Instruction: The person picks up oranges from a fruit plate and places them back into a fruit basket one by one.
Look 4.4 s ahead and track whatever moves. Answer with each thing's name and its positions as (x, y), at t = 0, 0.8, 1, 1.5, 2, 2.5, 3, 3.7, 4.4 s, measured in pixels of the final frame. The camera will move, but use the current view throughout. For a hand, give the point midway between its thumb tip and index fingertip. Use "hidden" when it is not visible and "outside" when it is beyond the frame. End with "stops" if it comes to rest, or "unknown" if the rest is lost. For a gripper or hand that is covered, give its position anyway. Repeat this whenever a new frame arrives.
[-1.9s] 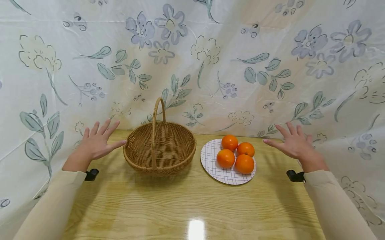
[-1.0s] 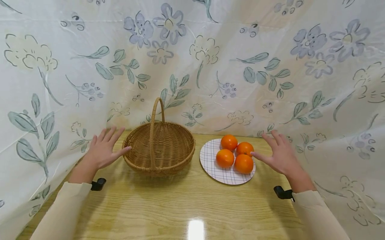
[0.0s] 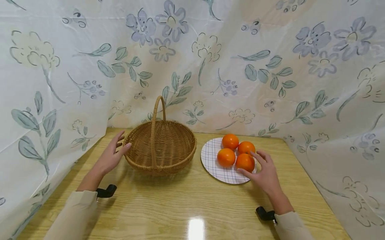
orange: (245, 163) (245, 163) (245, 162) (245, 163) (246, 163) (244, 161) (240, 155) (226, 145) (210, 137)
right hand: (247, 162) (245, 161) (245, 162) (246, 162) (247, 161) (245, 159) (241, 154) (227, 144) (210, 135)

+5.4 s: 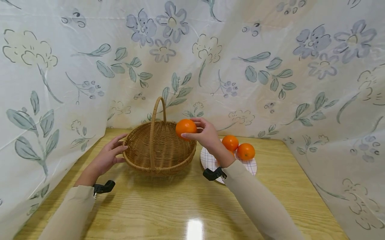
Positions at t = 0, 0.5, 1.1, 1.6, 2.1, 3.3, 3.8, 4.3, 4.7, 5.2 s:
orange: (186, 129) (178, 124) (166, 122) (161, 127) (155, 132) (159, 155) stops
right hand: (187, 127) (177, 123) (163, 122) (157, 126) (150, 131) (144, 138) (159, 130) (194, 127) (222, 135) (244, 141)

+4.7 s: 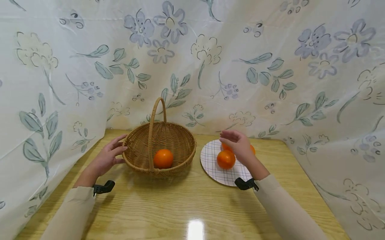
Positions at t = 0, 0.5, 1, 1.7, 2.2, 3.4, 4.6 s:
orange: (249, 151) (249, 151) (249, 151) (245, 153) (245, 154) (245, 158) (232, 153)
right hand: (222, 136) (244, 142) (252, 147) (246, 147) (245, 148) (245, 152) (231, 148)

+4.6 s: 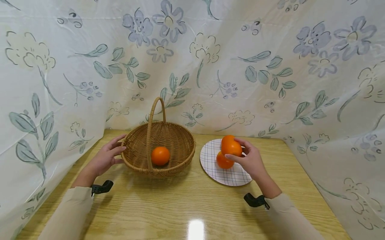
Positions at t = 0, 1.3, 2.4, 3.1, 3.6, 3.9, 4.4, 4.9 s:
orange: (232, 150) (200, 141) (178, 131) (165, 127) (161, 125) (159, 125) (154, 130) (152, 131)
right hand: (231, 147) (200, 138) (178, 127) (165, 123) (160, 122) (158, 122) (154, 127) (153, 128)

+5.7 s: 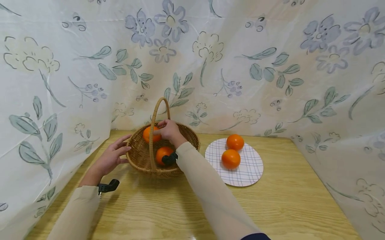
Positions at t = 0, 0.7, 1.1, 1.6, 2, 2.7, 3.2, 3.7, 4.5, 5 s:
orange: (152, 135) (158, 152) stops
right hand: (155, 129) (160, 128) (166, 126) (180, 126) (203, 131) (233, 148) (232, 154) stops

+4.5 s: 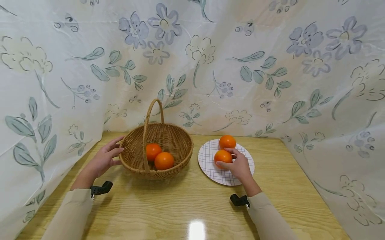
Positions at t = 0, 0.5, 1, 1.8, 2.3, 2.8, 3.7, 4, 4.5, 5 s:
orange: (223, 159) (223, 159) (223, 159) (216, 158) (208, 151) (198, 142) (171, 131) (165, 128) (161, 130) (157, 132)
right hand: (223, 156) (223, 156) (223, 156) (217, 154) (209, 147) (199, 139) (173, 126) (167, 122) (161, 125) (159, 127)

